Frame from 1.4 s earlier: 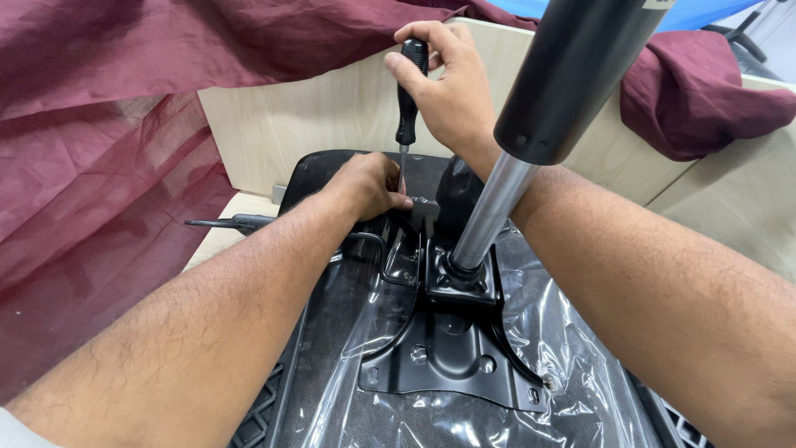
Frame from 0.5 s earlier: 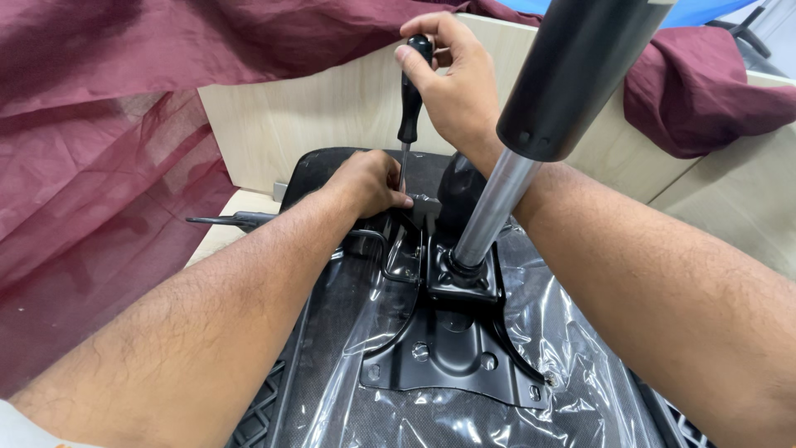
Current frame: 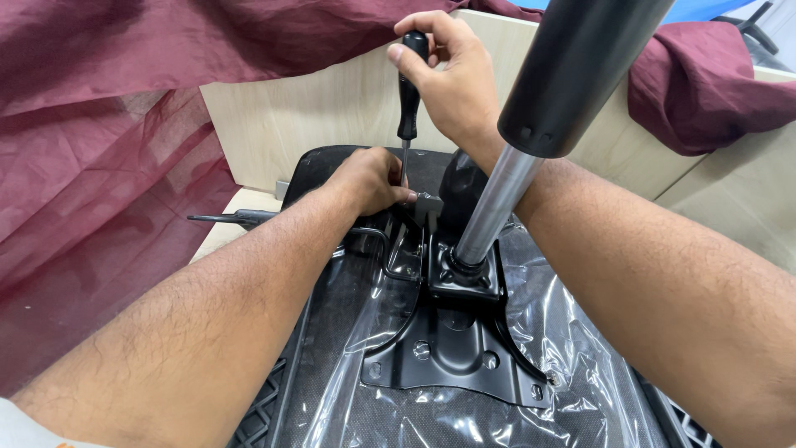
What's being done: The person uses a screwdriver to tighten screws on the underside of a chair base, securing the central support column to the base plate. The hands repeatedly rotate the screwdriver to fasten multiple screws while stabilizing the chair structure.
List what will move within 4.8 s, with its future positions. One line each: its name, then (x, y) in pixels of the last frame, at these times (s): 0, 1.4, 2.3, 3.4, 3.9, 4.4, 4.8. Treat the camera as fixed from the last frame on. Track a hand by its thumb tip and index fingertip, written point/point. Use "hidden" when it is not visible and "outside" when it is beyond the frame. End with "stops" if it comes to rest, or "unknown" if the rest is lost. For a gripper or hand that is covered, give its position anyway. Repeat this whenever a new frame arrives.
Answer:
right hand: (397, 54)/(399, 36) (389, 65)/(394, 29) (393, 69)/(400, 29) (410, 48)/(405, 37) (406, 28)/(405, 59) (408, 21)/(403, 65) outside/(421, 50)

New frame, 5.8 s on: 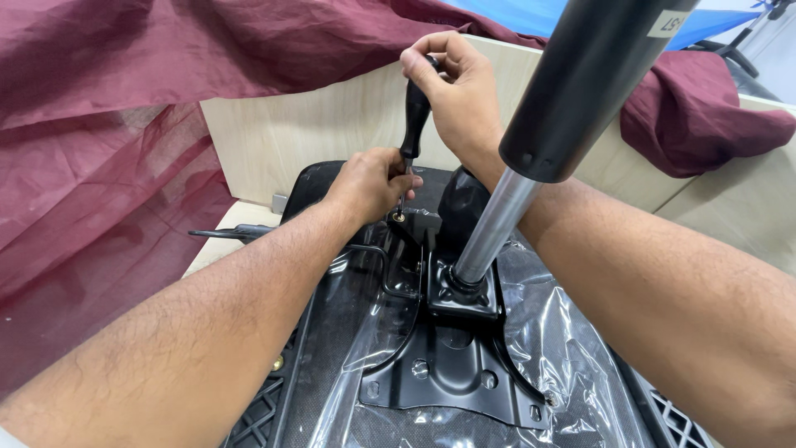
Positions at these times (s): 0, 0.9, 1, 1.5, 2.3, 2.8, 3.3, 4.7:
black-handled screwdriver: (413, 134) (401, 128) (398, 125) (406, 121) (406, 126) (410, 132) (412, 124) (407, 130)
left hand: (419, 182)/(408, 186) (427, 113)/(422, 131) (430, 105)/(430, 124) (430, 118)/(429, 131) (435, 132)/(412, 139) (434, 144)/(425, 145) (432, 133)/(424, 153) (428, 166)/(414, 170)
right hand: (405, 57)/(408, 53) (386, 53)/(369, 47) (369, 37)/(365, 52) (397, 20)/(389, 59) (399, 52)/(396, 57) (386, 27)/(417, 84) (404, 0)/(417, 60) (384, 68)/(392, 57)

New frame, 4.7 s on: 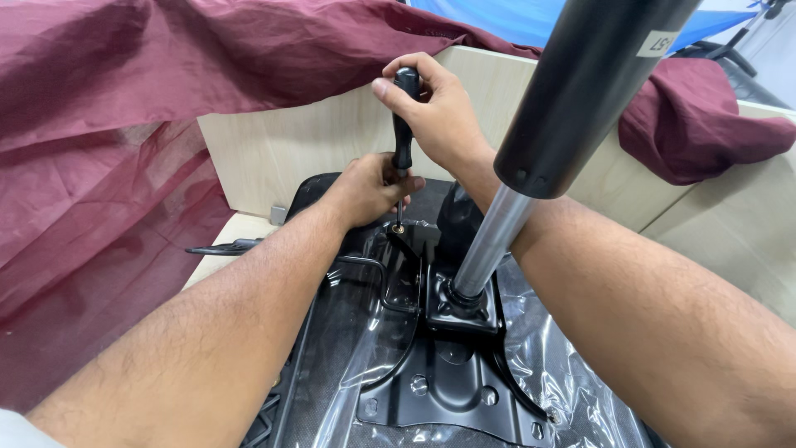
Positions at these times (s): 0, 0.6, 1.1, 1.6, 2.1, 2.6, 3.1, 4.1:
black-handled screwdriver: (403, 147) (411, 147) (415, 144) (485, 128) (528, 230) (522, 231) (430, 217) (558, 360)
left hand: (424, 182)/(411, 185) (424, 186)/(412, 199) (420, 201)/(411, 205) (398, 206)/(398, 202) (395, 228)/(395, 224) (397, 227)/(399, 223) (393, 226)/(397, 224) (475, 175)/(533, 243)
right hand: (379, 89)/(386, 78) (402, 86)/(405, 74) (411, 86)/(396, 75) (517, 66)/(525, 72) (545, 209)/(523, 212) (517, 209)/(508, 213) (505, 177)/(507, 183) (532, 381)/(539, 372)

